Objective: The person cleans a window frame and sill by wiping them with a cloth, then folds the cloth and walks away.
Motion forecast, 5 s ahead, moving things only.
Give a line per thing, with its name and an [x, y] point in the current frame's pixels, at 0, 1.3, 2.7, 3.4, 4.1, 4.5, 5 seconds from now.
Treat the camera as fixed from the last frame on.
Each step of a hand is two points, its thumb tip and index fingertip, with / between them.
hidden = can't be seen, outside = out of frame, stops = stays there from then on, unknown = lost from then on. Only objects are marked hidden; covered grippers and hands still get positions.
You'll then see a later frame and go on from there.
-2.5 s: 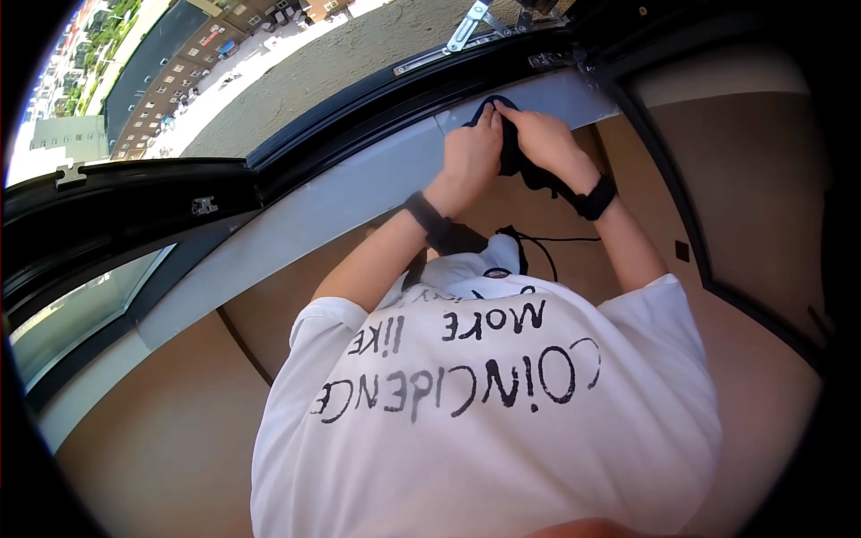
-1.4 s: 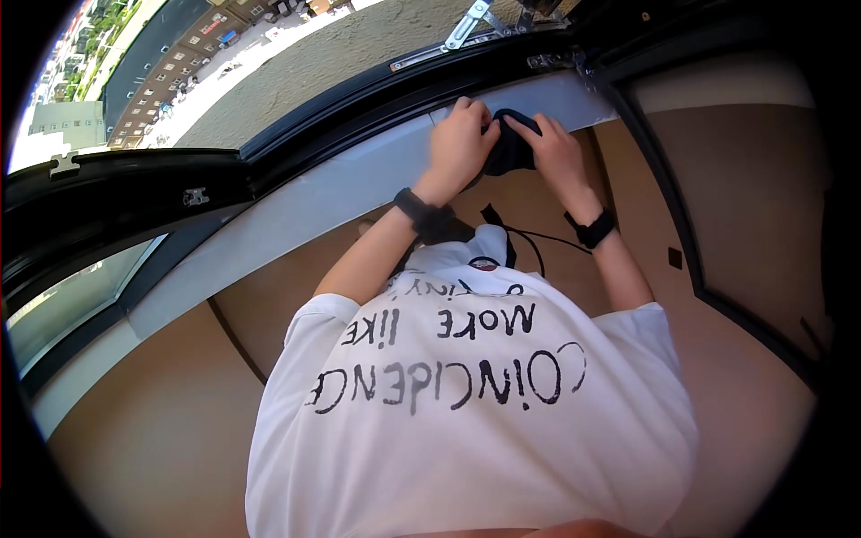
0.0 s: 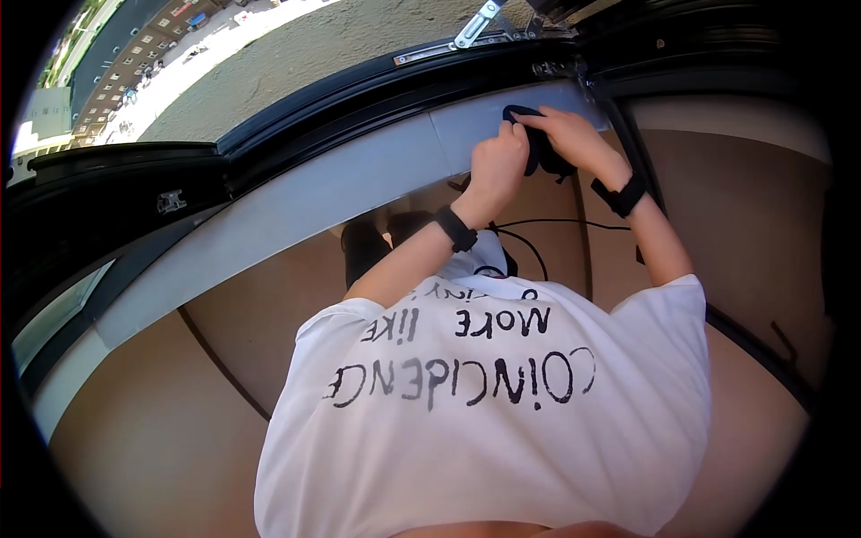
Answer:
dark cleaning cloth: [537, 145] [290, 216] [261, 225] [294, 227] [285, 234] [284, 241] [282, 243]
left hand: [512, 145]/[511, 137] [277, 226]/[272, 207] [262, 243]/[256, 229] [277, 227]/[274, 217] [269, 237]/[267, 227] [267, 243]/[266, 234] [260, 237]/[259, 230]
right hand: [548, 130]/[514, 114] [281, 212]/[279, 185] [254, 222]/[246, 207] [275, 213]/[270, 197] [266, 212]/[261, 196] stops

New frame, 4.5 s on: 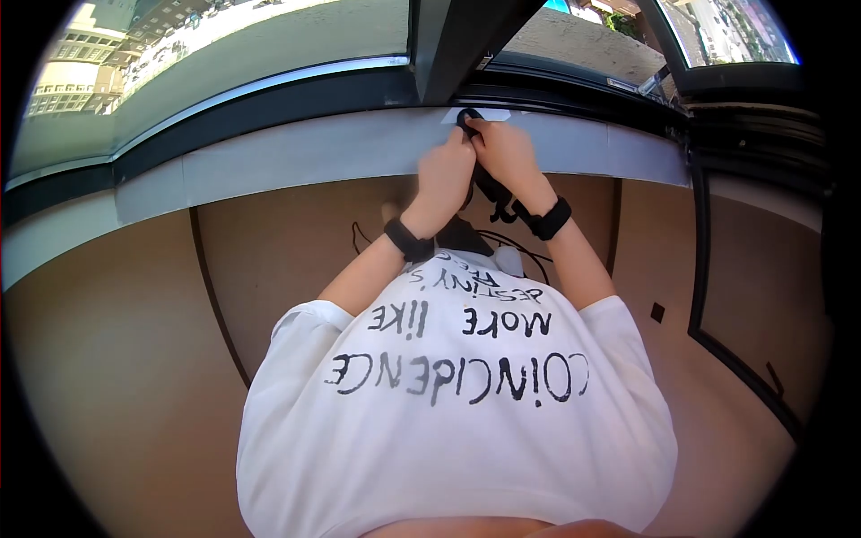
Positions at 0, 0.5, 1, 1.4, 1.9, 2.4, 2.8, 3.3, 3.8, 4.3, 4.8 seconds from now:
dark cleaning cloth: [478, 164] [477, 165] [501, 163] [508, 163] [509, 155] [506, 160] [508, 160] [528, 164] [555, 170] [569, 163] [576, 165]
left hand: [457, 159]/[461, 151] [457, 150]/[458, 144] [489, 151]/[490, 145] [492, 148]/[494, 142] [494, 160]/[496, 155] [494, 153]/[496, 138] [496, 152]/[499, 146] [512, 160]/[515, 149] [534, 155]/[535, 142] [547, 144]/[542, 141] [542, 150]/[542, 137]
right hand: [472, 134]/[466, 122] [471, 132]/[467, 119] [501, 138]/[498, 123] [507, 133]/[503, 122] [509, 149]/[508, 133] [506, 133]/[504, 123] [511, 135]/[505, 119] [528, 136]/[522, 128] [549, 133]/[536, 124] [556, 127]/[540, 119] [559, 128]/[543, 119]

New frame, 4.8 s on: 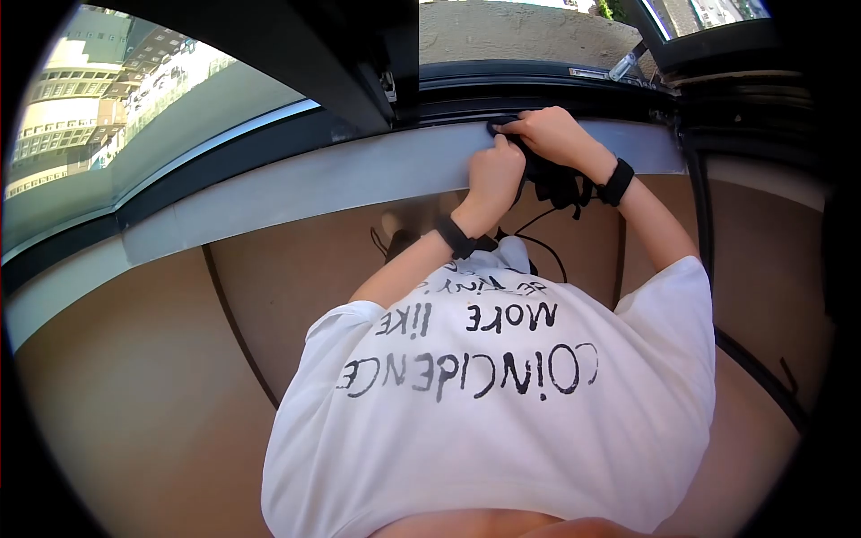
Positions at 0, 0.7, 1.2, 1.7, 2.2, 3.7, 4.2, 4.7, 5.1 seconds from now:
dark cleaning cloth: [541, 171] [488, 170] [491, 179] [367, 209] [287, 207] [365, 195] [369, 194] [366, 196] [378, 193]
left hand: [502, 160]/[501, 145] [462, 163]/[459, 152] [476, 166]/[476, 156] [346, 187]/[344, 178] [280, 208]/[277, 192] [351, 191]/[353, 175] [352, 178]/[356, 165] [353, 178]/[356, 167] [364, 172]/[372, 156]
right hand: [517, 133]/[500, 126] [472, 135]/[457, 131] [486, 143]/[476, 134] [351, 172]/[349, 154] [290, 203]/[277, 180] [367, 193]/[356, 165] [366, 172]/[358, 149] [364, 180]/[361, 161] [385, 173]/[381, 153]

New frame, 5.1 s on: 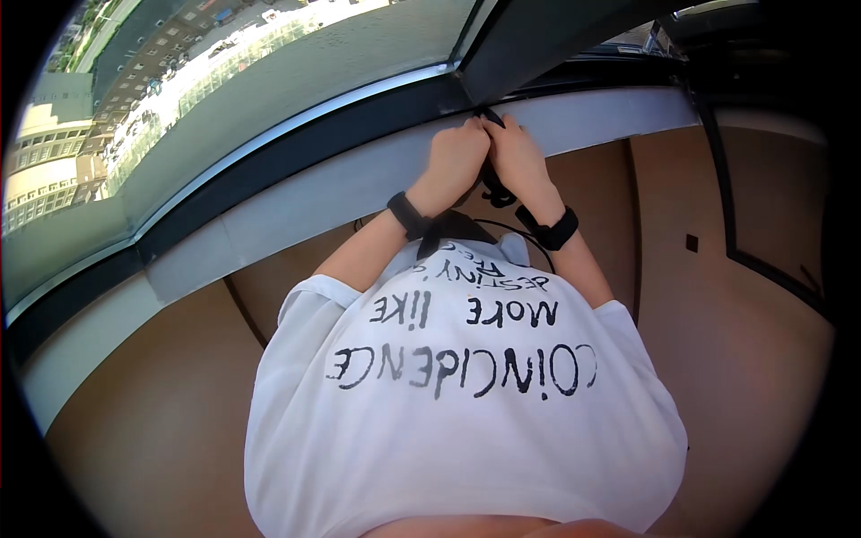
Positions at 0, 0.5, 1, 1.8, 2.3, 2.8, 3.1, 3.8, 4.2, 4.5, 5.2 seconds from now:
dark cleaning cloth: [490, 164] [453, 173] [466, 173] [489, 166] [480, 167] [498, 164] [468, 175] [415, 193] [450, 176] [374, 213] [362, 213]
left hand: [473, 145]/[478, 128] [435, 160]/[436, 144] [457, 157]/[457, 147] [468, 153]/[469, 139] [460, 158]/[460, 139] [481, 152]/[483, 136] [452, 161]/[451, 141] [396, 176]/[391, 150] [427, 159]/[428, 144] [359, 206]/[353, 174] [350, 213]/[348, 194]
right hand: [494, 144]/[485, 125] [451, 152]/[443, 129] [465, 143]/[455, 129] [481, 136]/[472, 129] [476, 136]/[467, 122] [493, 140]/[485, 124] [464, 146]/[456, 137] [408, 161]/[402, 147] [443, 144]/[435, 133] [366, 182]/[367, 175] [361, 198]/[360, 173]

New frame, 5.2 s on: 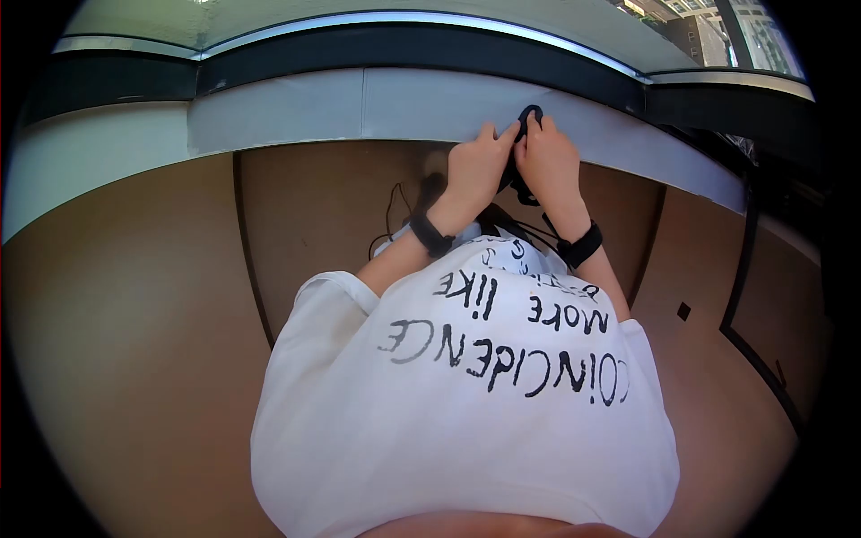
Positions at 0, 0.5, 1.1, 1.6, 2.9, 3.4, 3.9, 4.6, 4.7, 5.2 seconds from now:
dark cleaning cloth: [517, 155] [532, 173] [484, 180] [475, 189] [453, 185] [438, 183] [436, 185] [444, 186] [447, 187] [432, 185]
left hand: [505, 148]/[515, 129] [523, 155]/[526, 140] [460, 178]/[462, 168] [438, 190]/[443, 182] [424, 199]/[425, 191] [423, 180]/[414, 186] [421, 178]/[414, 183] [424, 185]/[421, 184] [430, 184]/[426, 183] [417, 180]/[412, 181]
right hand: [522, 139]/[532, 116] [540, 147]/[539, 125] [470, 154]/[453, 129] [459, 166]/[439, 148] [447, 170]/[439, 151] [431, 152]/[437, 147] [429, 148]/[434, 143] [438, 153]/[444, 148] [438, 151]/[444, 148] [426, 149]/[430, 146]

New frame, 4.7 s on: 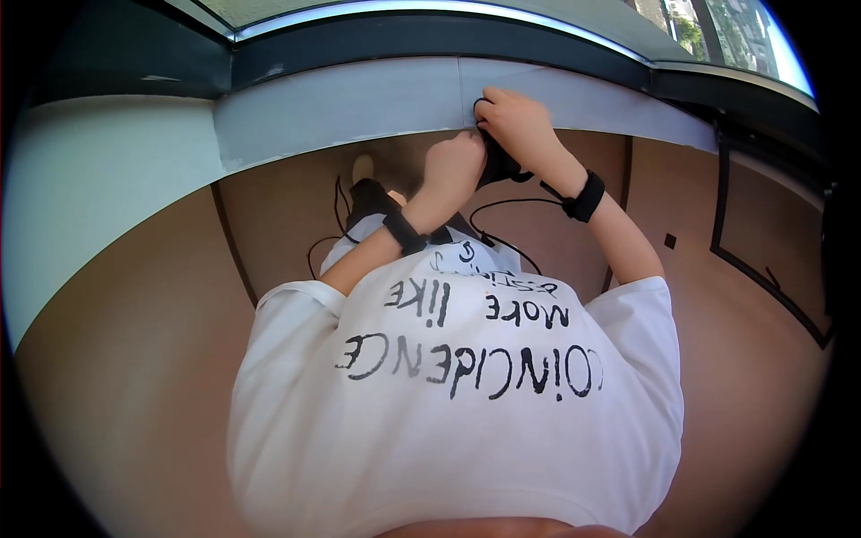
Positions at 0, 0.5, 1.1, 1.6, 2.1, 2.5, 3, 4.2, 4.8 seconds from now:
dark cleaning cloth: [495, 151] [482, 150] [558, 145] [542, 144] [531, 138] [533, 145] [539, 133] [388, 117] [385, 118]
left hand: [478, 150]/[473, 150] [466, 148]/[460, 149] [547, 159]/[543, 151] [510, 159]/[527, 133] [500, 154]/[518, 123] [504, 155]/[522, 125] [513, 149]/[527, 119] [343, 156]/[329, 120] [352, 155]/[347, 119]
right hand: [483, 120]/[489, 117] [472, 119]/[476, 116] [557, 116]/[561, 114] [544, 113]/[549, 112] [532, 105]/[537, 105] [535, 112]/[539, 111] [541, 103]/[545, 104] [338, 134]/[330, 100] [358, 139]/[354, 123]

